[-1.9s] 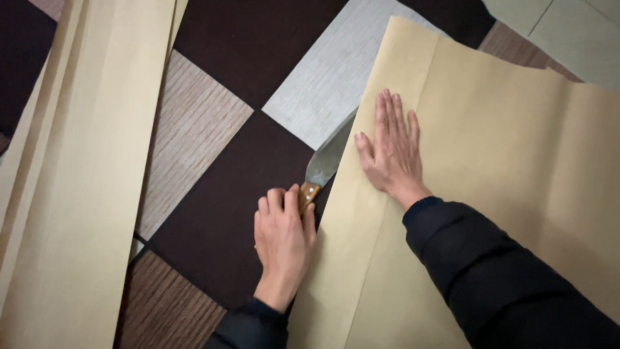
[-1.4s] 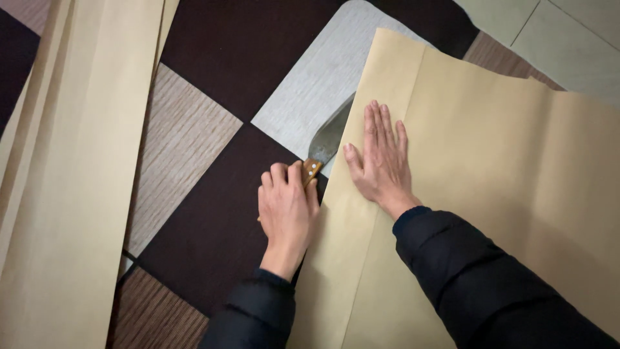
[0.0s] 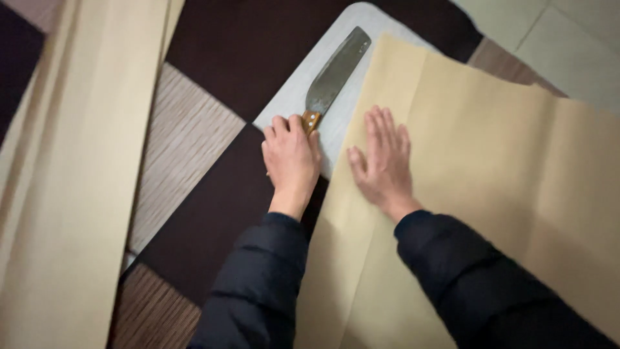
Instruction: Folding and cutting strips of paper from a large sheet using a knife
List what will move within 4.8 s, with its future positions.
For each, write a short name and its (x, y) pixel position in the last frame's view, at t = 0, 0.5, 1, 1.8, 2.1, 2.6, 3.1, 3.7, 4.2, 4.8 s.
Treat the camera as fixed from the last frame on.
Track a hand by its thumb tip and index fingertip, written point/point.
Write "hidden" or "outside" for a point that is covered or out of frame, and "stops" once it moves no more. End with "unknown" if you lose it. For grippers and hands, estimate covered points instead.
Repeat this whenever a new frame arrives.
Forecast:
knife with wooden handle: (317, 105) (256, 285) outside outside outside outside outside outside outside outside
long tan paper strip: (355, 213) (355, 213) (355, 213) (355, 213) (344, 224) (323, 250) (294, 284) outside (79, 285) outside
left hand: (318, 138)/(300, 127) (273, 294)/(249, 288) outside/(236, 331) outside outside outside outside outside outside outside/(204, 333)
right hand: (350, 150)/(368, 114) (369, 155)/(379, 155) (365, 274)/(368, 244) (352, 338)/(355, 296) (355, 346)/(355, 300) (349, 347)/(355, 308) (313, 322)/(322, 271) outside/(176, 298) outside/(233, 323) outside/(348, 311)

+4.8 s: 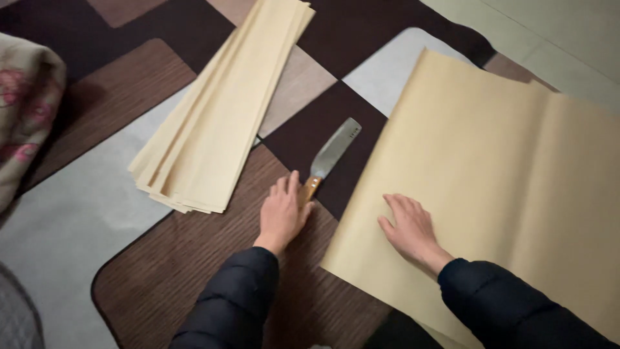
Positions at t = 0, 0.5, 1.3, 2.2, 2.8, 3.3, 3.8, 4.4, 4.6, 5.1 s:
knife with wooden handle: (319, 172) (294, 170) stops
large tan paper sheet: (504, 199) (504, 199) (487, 196) (481, 209) (474, 218) (472, 222) stops
left hand: (310, 206)/(293, 173) (285, 210)/(281, 185) (339, 254)/(344, 227) (344, 265)/(355, 233) (344, 267)/(356, 236) stops
right hand: (382, 220)/(385, 199) (373, 246)/(382, 209) (372, 223)/(376, 223) (371, 244)/(380, 249) (381, 260)/(389, 266) stops

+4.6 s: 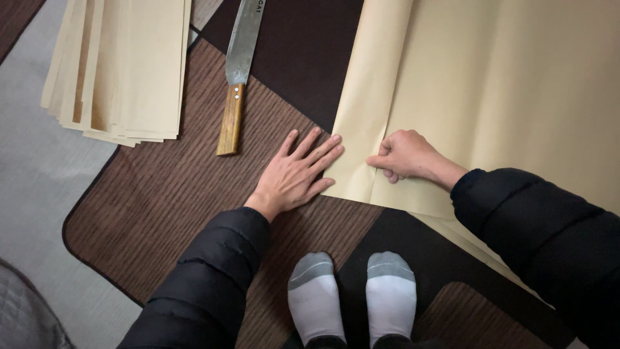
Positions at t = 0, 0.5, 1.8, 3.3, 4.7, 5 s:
large tan paper sheet: (480, 102) (478, 101) (479, 104) (471, 102) (474, 84) (471, 82)
left hand: (332, 181)/(342, 145) (332, 183)/(341, 148) (332, 194)/(339, 159) (312, 211)/(323, 179) (320, 180)/(328, 150) (319, 186)/(327, 152)
right hand: (376, 165)/(386, 171) (376, 166)/(386, 173) (348, 162)/(330, 144) (336, 164)/(318, 142) (334, 142)/(317, 121) (341, 102)/(328, 78)

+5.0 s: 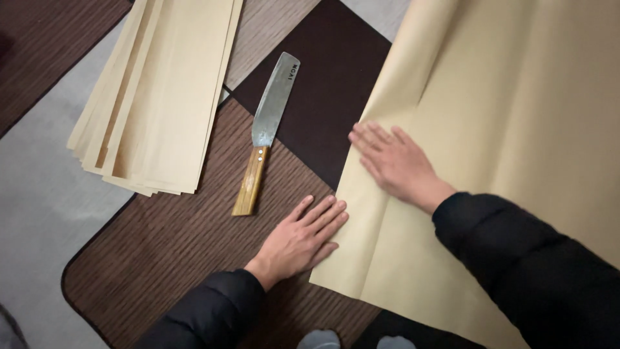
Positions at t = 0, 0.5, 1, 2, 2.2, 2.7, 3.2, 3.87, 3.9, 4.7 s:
large tan paper sheet: (494, 160) (502, 157) (505, 153) (522, 152) (519, 151) (518, 150) (525, 147) (517, 144) stops
left hand: (337, 244)/(347, 211) (338, 244)/(349, 212) (337, 239)/(345, 206) (379, 143)/(384, 108) (378, 142)/(383, 109) (375, 140)/(381, 106) (377, 139)/(382, 105) (376, 138)/(380, 109) (376, 138)/(380, 108) (371, 140)/(378, 106)
right hand: (363, 161)/(351, 137) (360, 146)/(357, 119) (359, 159)/(350, 131) (382, 86)/(379, 61) (387, 69)/(384, 44) (386, 38)/(398, 10) (379, 42)/(399, 11) outside outside (367, 43)/(394, 11)

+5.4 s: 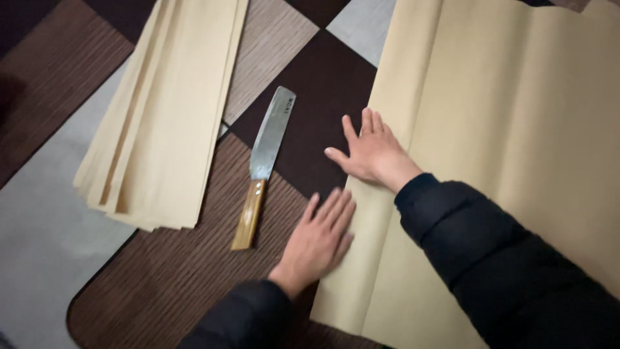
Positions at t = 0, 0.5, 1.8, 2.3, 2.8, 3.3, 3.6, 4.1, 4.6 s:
knife with wooden handle: (262, 169) (262, 169) (268, 188) (300, 336) outside (308, 318) (307, 316) stops
left hand: (351, 236)/(354, 202) (345, 245)/(349, 211) (268, 229)/(248, 199) outside/(280, 335) outside outside/(294, 323) stops
right hand: (330, 149)/(350, 120) (354, 213)/(351, 181) (369, 224)/(364, 192) (371, 225)/(368, 192) (373, 227)/(369, 193) (359, 232)/(369, 192) stops

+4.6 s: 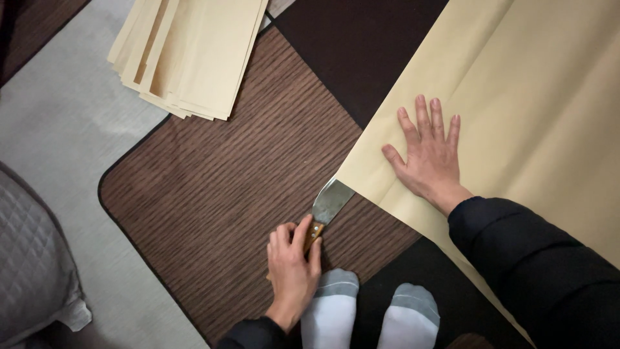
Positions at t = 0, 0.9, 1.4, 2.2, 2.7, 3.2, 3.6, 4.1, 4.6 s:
knife with wooden handle: (324, 211) (323, 202) (324, 199) (326, 190) (336, 169) (350, 136) (357, 118) (357, 118) (350, 122)
left hand: (317, 242)/(309, 217) (316, 232)/(308, 207) (316, 230)/(308, 204) (318, 220)/(310, 196) (326, 198)/(320, 172) (342, 166)/(336, 141) (356, 153)/(362, 128) (377, 174)/(380, 145) (344, 145)/(327, 117)
right hand: (386, 148)/(405, 109) (387, 150)/(405, 110) (386, 155)/(410, 112) (385, 163)/(411, 118) (384, 163)/(412, 117) (379, 164)/(407, 120) (379, 164)/(406, 121) (424, 62)/(442, 26) (435, 34)/(453, 1)

